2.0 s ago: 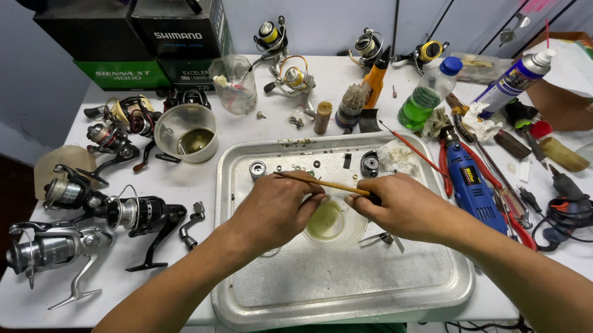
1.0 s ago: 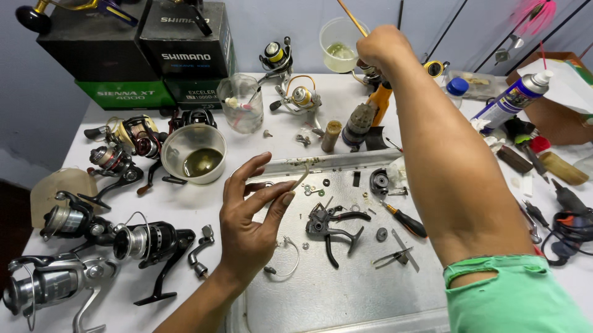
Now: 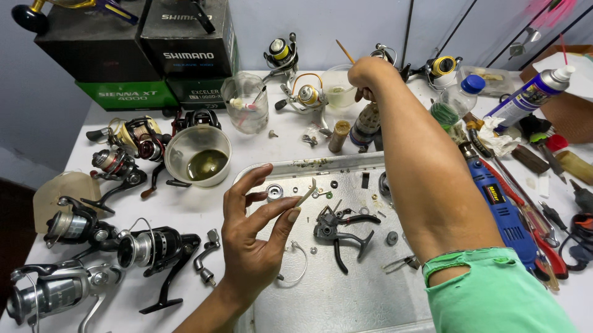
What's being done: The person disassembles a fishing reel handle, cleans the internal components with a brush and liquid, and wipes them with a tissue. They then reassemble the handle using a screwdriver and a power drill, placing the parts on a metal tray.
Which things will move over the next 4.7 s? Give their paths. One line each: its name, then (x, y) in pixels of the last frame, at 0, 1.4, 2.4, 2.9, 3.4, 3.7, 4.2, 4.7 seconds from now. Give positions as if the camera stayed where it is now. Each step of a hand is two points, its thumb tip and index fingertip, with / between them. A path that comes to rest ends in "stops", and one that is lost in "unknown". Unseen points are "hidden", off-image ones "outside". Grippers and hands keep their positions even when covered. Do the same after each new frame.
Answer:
wooden-handled paintbrush: (348, 56) (401, 86) (406, 64) stops
small flat metal reel part: (307, 193) (321, 202) (332, 205) (340, 206) hidden hidden hidden (352, 232)
crumpled white tissue: (496, 138) (496, 138) (496, 138) (520, 133) (374, 232) (371, 236) (373, 241) (381, 244)
left hand: (294, 211)/(297, 198) (310, 213)/(312, 203) (320, 214)/(323, 208) (329, 215)/(332, 209) (348, 221)/(356, 217) (344, 228)/(350, 228) (345, 236)/(351, 231) (342, 233)/(352, 230)
right hand: (364, 81)/(359, 103) (437, 51)/(440, 60) (515, 133)/(515, 127) (511, 139)/(519, 134) (365, 234)/(368, 220) (367, 238)/(364, 222) (371, 235)/(369, 225) (374, 234)/(369, 228)

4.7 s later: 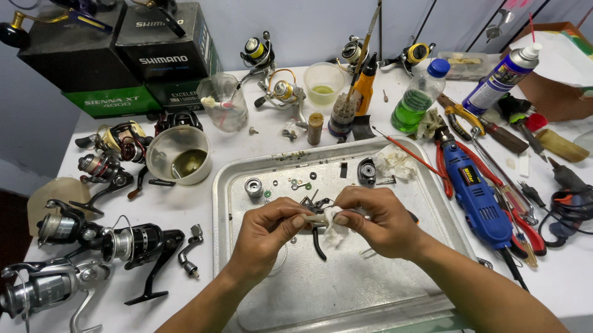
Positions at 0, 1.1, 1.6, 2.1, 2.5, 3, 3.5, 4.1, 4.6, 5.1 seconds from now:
small flat metal reel part: (315, 218) (317, 226) (318, 225) hidden hidden hidden (310, 204) (315, 209) (319, 214) hidden
crumpled white tissue: (335, 227) (338, 219) (341, 220) (332, 229) (322, 236) (318, 215) (315, 223) (323, 219) (350, 181) (320, 227)
left hand: (305, 219)/(315, 216) (312, 222)/(312, 217) (309, 228)/(312, 219) (312, 224)/(308, 218) (308, 221)/(308, 196) (307, 213)/(318, 209) (305, 212)/(315, 206) (313, 221)/(320, 212) (313, 223)/(318, 210) (313, 225)/(312, 208)
right hand: (336, 219)/(333, 214) (326, 233)/(331, 223) (328, 236)/(333, 226) (313, 240)/(318, 230) (314, 241)/(312, 232) (326, 222)/(325, 211) (324, 228)/(314, 217) (328, 210)/(321, 205) (352, 184)/(344, 171) (327, 218)/(324, 216)

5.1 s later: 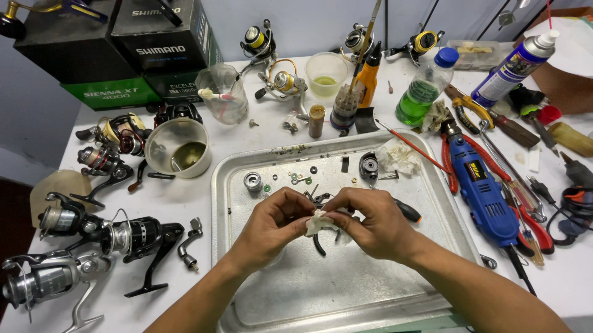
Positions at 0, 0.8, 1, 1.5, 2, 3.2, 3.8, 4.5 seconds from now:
small flat metal reel part: hidden hidden hidden hidden (314, 218) (327, 192) (358, 209) (362, 190)
crumpled white tissue: (319, 223) (323, 217) (328, 214) (332, 225) (348, 206) (429, 206) stops
dark grey fishing reel body: (325, 223) (325, 223) (325, 223) (325, 223) (325, 223) (325, 223) (310, 218) (312, 201)
left hand: (313, 221)/(313, 203) (314, 224)/(309, 212) (316, 221)/(306, 208) (307, 221)/(308, 201) (300, 218)/(304, 205) (321, 209)/(323, 191) (304, 203)/(296, 188) (317, 196)/(305, 179)
right hand: (327, 214)/(324, 212) (323, 215)/(316, 210) (328, 205)/(318, 208) (328, 228)/(322, 216) (339, 196)/(335, 195) (322, 200)/(318, 189) (357, 220)/(362, 223) (363, 198)/(359, 200)

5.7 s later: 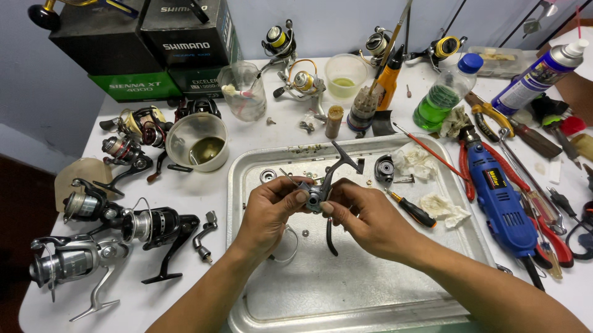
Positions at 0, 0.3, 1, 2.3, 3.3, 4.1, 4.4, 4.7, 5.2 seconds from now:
dark grey fishing reel body: (319, 192) (321, 197) (320, 203) (323, 201) (321, 208) (243, 160) (235, 160) (240, 160) (298, 188)
tiny screw: hidden hidden hidden hidden hidden (294, 203) (299, 201) (306, 198) (318, 193)
left hand: (307, 191)/(311, 179) (310, 194)/(312, 182) (309, 190)/(316, 188) (326, 221)/(317, 188) (323, 231)/(321, 193) (239, 146)/(258, 156) (229, 143)/(248, 152) (233, 147)/(253, 149) (309, 205)/(311, 183)
right hand: (323, 205)/(328, 212) (323, 206)/(329, 217) (320, 213)/(335, 196) (334, 201)/(330, 190) (334, 207)/(328, 200) (292, 173)/(292, 155) (306, 204)/(301, 197) (304, 202)/(303, 197) (324, 191)/(328, 189)

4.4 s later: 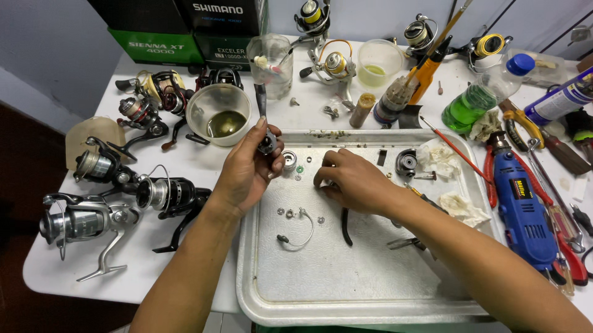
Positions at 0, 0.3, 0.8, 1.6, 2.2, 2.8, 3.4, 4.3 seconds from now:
dark grey fishing reel body: (266, 138) (270, 139) (328, 175) (344, 192) (341, 192) (345, 196) (339, 191) (322, 174)
tiny screw: (327, 188) (336, 186) (354, 182) hidden hidden hidden hidden hidden
left hand: (261, 120)/(278, 132) (266, 124)/(283, 129) (339, 194)/(340, 172) (356, 217)/(350, 186) (360, 213)/(346, 180) (350, 200)/(359, 198) (325, 172)/(359, 196) (318, 172)/(332, 167)
right hand: (327, 192)/(322, 184) (324, 189)/(324, 184) (358, 181)/(362, 180) (355, 182)/(358, 183) (350, 183)/(355, 182) (347, 183)/(355, 173) (349, 182)/(356, 176) (424, 210)/(439, 200)

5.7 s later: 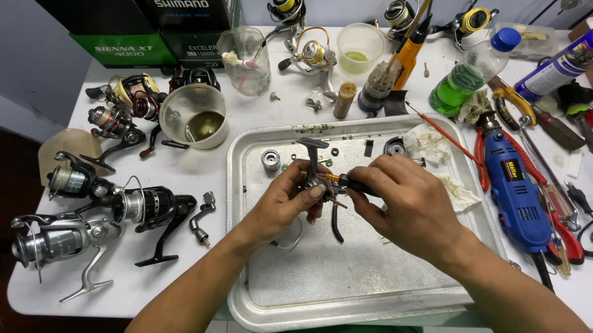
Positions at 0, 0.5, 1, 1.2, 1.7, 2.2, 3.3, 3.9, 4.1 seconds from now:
left hand: (320, 190)/(327, 174) (326, 192)/(321, 180) (327, 193)/(322, 179) (330, 199)/(327, 183) (326, 194)/(326, 178) (328, 195)/(328, 186) (325, 192)/(329, 185) (318, 186)/(329, 187) (317, 187)/(327, 187)
right hand: (348, 188)/(352, 175) (358, 191)/(364, 171) (363, 182)/(377, 172) (370, 184)/(382, 182) (363, 186)/(375, 171) (369, 185)/(384, 185) (361, 190)/(379, 183) (362, 195)/(375, 182) (357, 199)/(373, 183)

